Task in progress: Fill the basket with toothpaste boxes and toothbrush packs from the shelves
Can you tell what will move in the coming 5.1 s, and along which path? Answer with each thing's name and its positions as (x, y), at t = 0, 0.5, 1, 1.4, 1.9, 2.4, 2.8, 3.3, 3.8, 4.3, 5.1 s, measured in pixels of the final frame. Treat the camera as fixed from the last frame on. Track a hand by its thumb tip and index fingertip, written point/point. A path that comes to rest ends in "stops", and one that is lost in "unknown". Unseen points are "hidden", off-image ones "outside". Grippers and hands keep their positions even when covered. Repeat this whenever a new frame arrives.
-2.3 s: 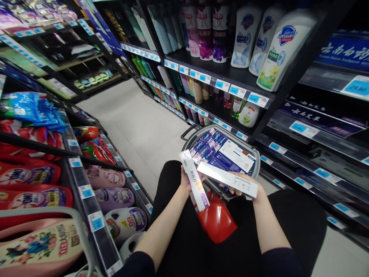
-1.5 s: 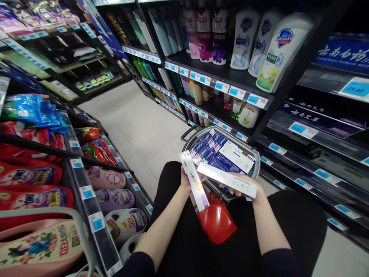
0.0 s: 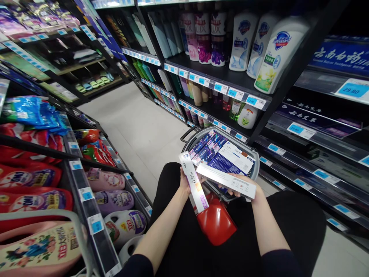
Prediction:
white toothpaste box: (194, 182) (193, 182) (194, 182) (194, 177) (208, 184) (227, 166) (233, 165) stops
white toothpaste box: (225, 180) (226, 180) (225, 180) (213, 184) (229, 177) (241, 172) (242, 170) stops
left hand: (182, 166)/(195, 165) (181, 165)/(197, 164) (181, 165)/(198, 162) (189, 163)/(199, 161) (214, 170)/(213, 168) (234, 155)/(231, 154) (238, 156)/(233, 155) (237, 166)/(229, 159) (215, 176)/(214, 179) (213, 180)/(212, 182) (210, 182)/(212, 186)
right hand: (232, 176)/(221, 176) (232, 176)/(221, 176) (230, 175)/(221, 180) (212, 179)/(210, 178) unknown

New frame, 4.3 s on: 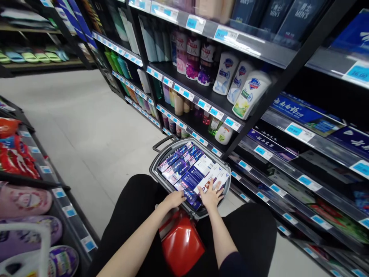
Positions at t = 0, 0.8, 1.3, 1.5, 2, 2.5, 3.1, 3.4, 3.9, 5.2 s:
white toothpaste box: hidden hidden hidden hidden (253, 160) (251, 157) (251, 167) (195, 189) (193, 187) (198, 184)
left hand: (186, 199)/(184, 202) (183, 201)/(184, 205) (184, 192)/(185, 196) (185, 192)/(186, 195) (185, 192)/(185, 193) (187, 192)/(186, 189) (183, 189)/(182, 189) (185, 194)/(188, 176) (174, 177)/(176, 176) (184, 180)/(181, 175)

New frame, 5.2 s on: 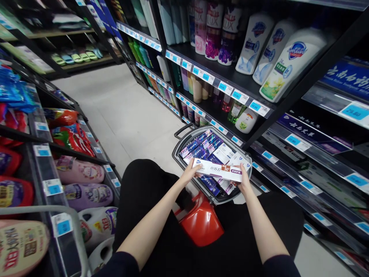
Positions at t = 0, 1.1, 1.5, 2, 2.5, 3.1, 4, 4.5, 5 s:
left hand: (204, 165)/(200, 160) (204, 165)/(200, 161) (204, 165)/(200, 161) (203, 165)/(200, 162) (204, 165)/(200, 161) (204, 165)/(200, 162) (206, 170)/(203, 165) (205, 165)/(203, 169) (205, 165)/(203, 170)

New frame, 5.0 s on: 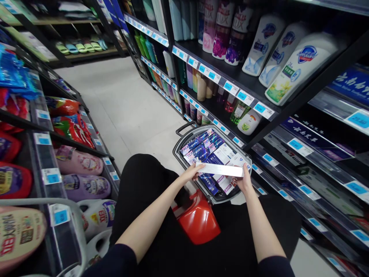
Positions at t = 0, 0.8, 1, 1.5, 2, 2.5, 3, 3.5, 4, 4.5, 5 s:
left hand: (205, 164)/(203, 169) (206, 164)/(202, 169) (206, 164)/(202, 170) (206, 165)/(202, 170) (202, 160)/(201, 161) (203, 162)/(202, 159) (204, 169)/(204, 160) (201, 175)/(204, 159) (204, 181)/(208, 162) stops

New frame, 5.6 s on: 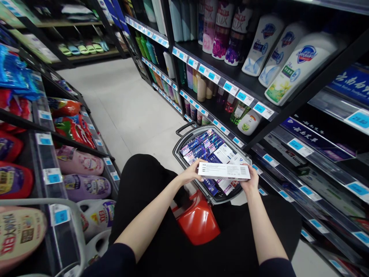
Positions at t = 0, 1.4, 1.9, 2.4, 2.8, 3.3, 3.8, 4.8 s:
white toothpaste box: (224, 171) (223, 171) (223, 172) (223, 170) (224, 169) (215, 177) stops
left hand: (204, 182)/(207, 163) (203, 181)/(207, 164) (203, 181)/(207, 164) (204, 178)/(205, 165) (205, 171)/(210, 171) (212, 181)/(213, 178) (207, 171)/(213, 184) (209, 180)/(214, 184)
right hand: (249, 166)/(245, 165) (248, 166)/(244, 165) (248, 166)/(244, 165) (251, 164)/(243, 162) (245, 164)/(245, 161) (235, 166)/(232, 167) (234, 168)/(229, 163) (236, 164)/(234, 163)

